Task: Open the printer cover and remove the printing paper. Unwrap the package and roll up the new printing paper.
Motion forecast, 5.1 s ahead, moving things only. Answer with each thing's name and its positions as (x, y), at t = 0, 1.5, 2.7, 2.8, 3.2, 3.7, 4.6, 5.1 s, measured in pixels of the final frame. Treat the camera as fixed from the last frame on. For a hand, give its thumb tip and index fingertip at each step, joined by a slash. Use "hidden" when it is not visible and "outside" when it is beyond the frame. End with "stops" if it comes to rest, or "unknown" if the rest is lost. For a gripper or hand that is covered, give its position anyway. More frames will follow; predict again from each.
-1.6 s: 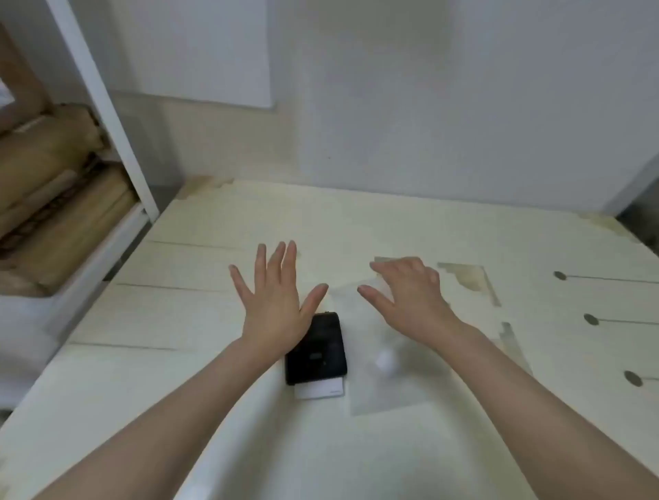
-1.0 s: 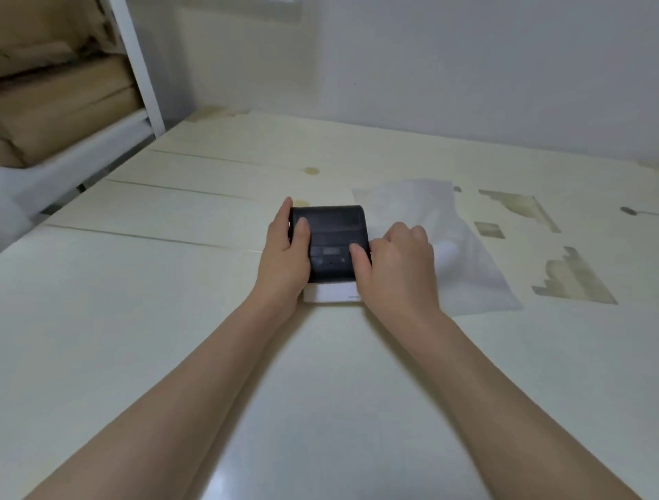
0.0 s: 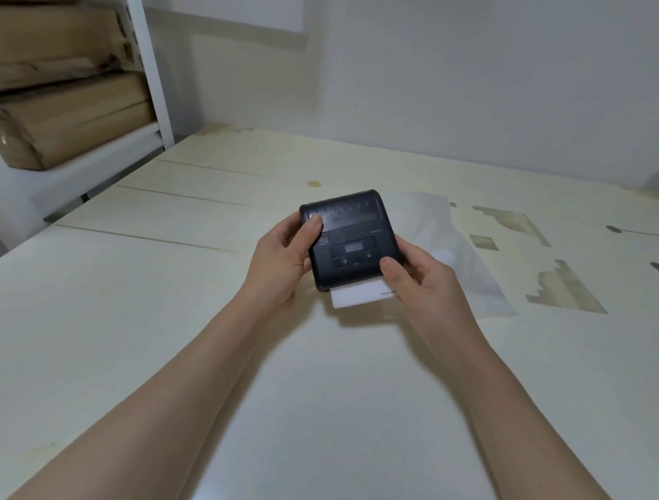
black portable printer: (350, 239) (339, 256) (341, 242) (340, 242) (341, 247) stops
white printing paper sheet: (361, 294) (337, 293) (337, 293) (333, 289) (378, 300) (567, 320) hidden hidden
translucent white wrapping bag: (443, 247) (443, 247) (443, 247) (443, 247) (443, 247) (443, 247) (450, 249) (462, 248)
left hand: (318, 219)/(328, 215) (278, 253)/(297, 218) (308, 242)/(298, 209) (309, 242)/(291, 208) (326, 245)/(298, 212) (466, 310)/(471, 272) (475, 293)/(473, 284) (524, 291)/(514, 291)
right hand: (385, 262)/(376, 233) (369, 265)/(373, 253) (360, 236)/(379, 221) (326, 307)/(345, 247) (406, 298)/(383, 285) (528, 316)/(538, 306) (513, 291)/(512, 290) (534, 299)/(539, 286)

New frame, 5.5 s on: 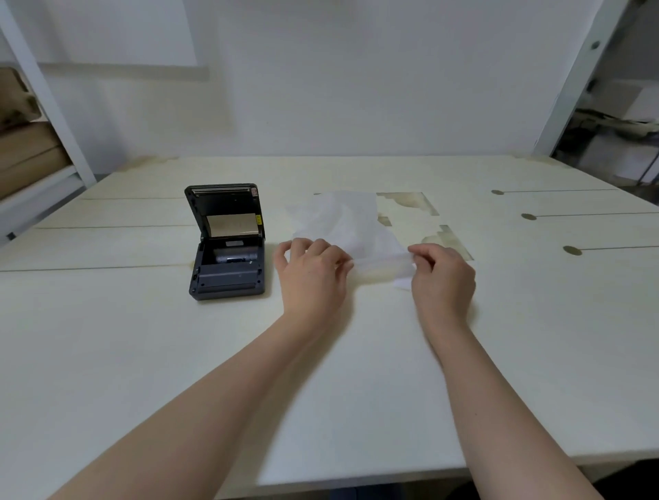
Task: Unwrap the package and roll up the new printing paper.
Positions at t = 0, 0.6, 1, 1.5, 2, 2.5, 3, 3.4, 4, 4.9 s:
translucent white wrapping bag: (348, 235) (354, 236) (359, 244) (364, 222) (362, 227) (353, 226) (341, 224) stops
white printing paper roll: hidden hidden hidden hidden (379, 275) (363, 278) (370, 245) (376, 250) (357, 257) (341, 245)
left hand: (346, 261)/(343, 266) (300, 260)/(296, 263) (324, 229)/(310, 219) (337, 209)/(326, 189) (362, 240)/(372, 244) (338, 241)/(345, 249) (326, 221)/(357, 244) (369, 253)/(362, 228) (345, 256)/(346, 241) (320, 240)/(323, 230)
right hand: (426, 260)/(413, 248) (440, 260)/(428, 248) (418, 235)/(424, 229) (400, 246)/(421, 230) (408, 249)/(412, 236) (357, 284)/(342, 258) (366, 245)/(372, 215) (363, 260)/(388, 211) (350, 266)/(356, 244) (371, 270)/(375, 272)

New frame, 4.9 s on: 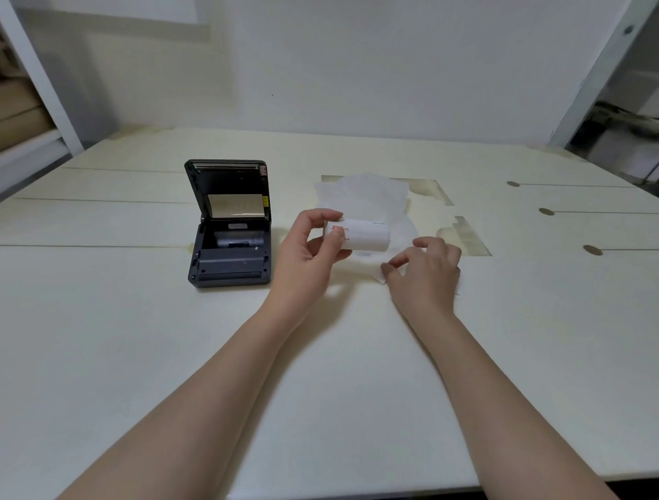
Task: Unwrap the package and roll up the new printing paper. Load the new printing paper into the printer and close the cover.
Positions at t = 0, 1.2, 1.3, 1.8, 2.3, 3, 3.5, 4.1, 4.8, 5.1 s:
white printing paper roll: (358, 235) (335, 231) (343, 232) (227, 220) (239, 232) (238, 236) (241, 241) (235, 255) (242, 262) (238, 262)
left hand: (336, 229)/(340, 217) (295, 188)/(311, 185) (312, 213)/(311, 192) (208, 230)/(207, 206) (219, 234)/(220, 216) (239, 277)/(229, 216) (240, 277)/(234, 227) (234, 288)/(218, 226) (219, 256)/(220, 232) (224, 259)/(205, 212)
right hand: (386, 262)/(390, 264) (343, 229)/(366, 190) (342, 233)/(363, 191) (233, 228)/(232, 205) (248, 237)/(242, 221) (253, 233)/(245, 224) (257, 250)/(251, 246) (260, 274)/(257, 277) (260, 246)/(267, 248) (261, 179)/(286, 150)

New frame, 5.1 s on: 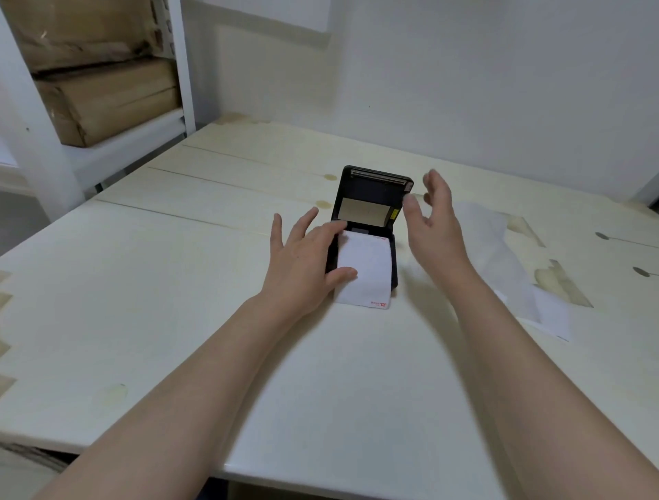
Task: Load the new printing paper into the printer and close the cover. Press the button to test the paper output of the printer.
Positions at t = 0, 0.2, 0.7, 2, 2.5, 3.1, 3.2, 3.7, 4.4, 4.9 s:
black portable printer: (368, 227) (365, 230) (364, 249) (373, 258) (382, 248) (405, 231) (397, 246) (394, 245) (382, 243) (399, 240)
white printing paper roll: (364, 268) (364, 268) (366, 294) (355, 298) (347, 282) (371, 201) (378, 202) (374, 201) (365, 198) (383, 191)
left hand: (355, 264)/(343, 217) (357, 270)/(323, 186) (354, 288)/(343, 198) (335, 262)/(350, 241) (348, 251)/(307, 198) (366, 219)/(375, 213) (361, 212)/(366, 209) (366, 214)/(361, 208) (353, 205)/(351, 204) (378, 213)/(372, 201)
right hand: (408, 197)/(429, 172) (408, 188)/(397, 175) (383, 273)/(375, 253) (390, 240)/(399, 229) (403, 235)/(414, 223) (443, 219)/(426, 221) (430, 228)/(418, 230) (450, 225)/(415, 221) (413, 224)/(399, 221) (443, 217)/(413, 236)

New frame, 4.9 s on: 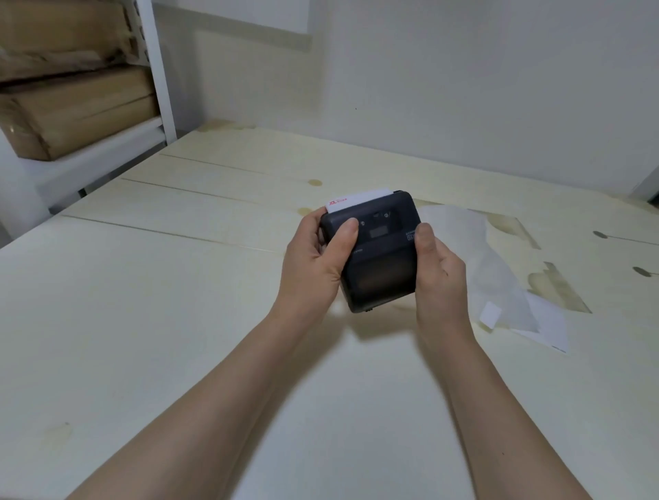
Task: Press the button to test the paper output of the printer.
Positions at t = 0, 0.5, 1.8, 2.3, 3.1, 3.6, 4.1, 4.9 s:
black portable printer: (375, 250) (360, 245) (376, 235) (372, 234) (371, 234) (372, 233) (372, 233) (377, 231)
white printing paper roll: (357, 198) (329, 207) (372, 282) stops
left hand: (351, 222)/(346, 209) (331, 212)/(322, 205) (366, 252)/(346, 211) (361, 249)/(341, 211) (361, 248)/(341, 211) (363, 249)/(341, 210) (362, 249)/(342, 212) (353, 235)/(348, 207)
right hand: (422, 223)/(392, 245) (395, 215)/(392, 228) (418, 236)/(404, 225) (398, 244)/(394, 220) (395, 248)/(391, 220) (395, 248)/(390, 219) (395, 249)/(390, 220) (390, 258)/(397, 217)

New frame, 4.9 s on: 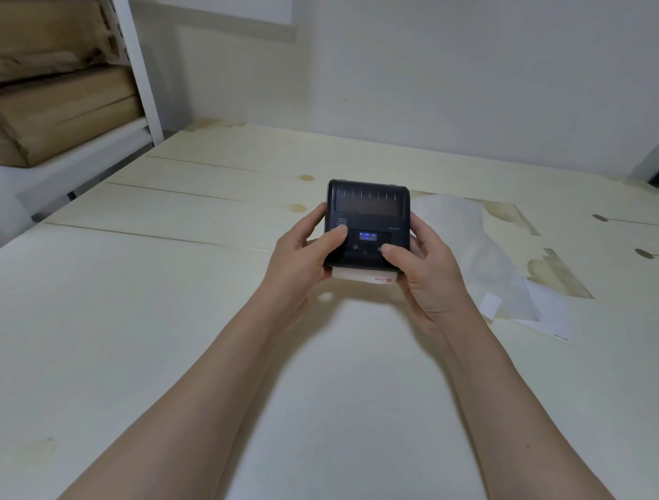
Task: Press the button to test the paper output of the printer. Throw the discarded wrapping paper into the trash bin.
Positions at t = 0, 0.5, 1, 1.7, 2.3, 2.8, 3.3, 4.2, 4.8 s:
black portable printer: (368, 225) (368, 223) (368, 222) (342, 216) (330, 228) (328, 233) stops
white printing paper sheet: (549, 311) (549, 311) (549, 311) (549, 311) (549, 311) (549, 311) (549, 311) (533, 309) (538, 327)
translucent white wrapping bag: (475, 255) (475, 255) (475, 255) (475, 255) (475, 255) (475, 255) (475, 255) (459, 250) (460, 262)
white printing paper roll: (364, 275) (365, 274) (366, 275) (347, 271) (345, 288) (340, 297) (334, 296) stops
left hand: (344, 230)/(338, 201) (345, 229)/(339, 199) (346, 230)/(340, 200) (325, 218)/(304, 203) (316, 221)/(306, 213) (309, 225)/(287, 204) (501, 306)/(504, 281) (437, 280)/(402, 229) (419, 283)/(427, 226)
right hand: (383, 252)/(389, 210) (385, 251)/(391, 207) (385, 251)/(389, 207) (410, 217)/(398, 216) (405, 227)/(404, 226) (403, 231)/(400, 228) (565, 296)/(577, 282) (520, 301)/(546, 289) (531, 325)/(539, 306)

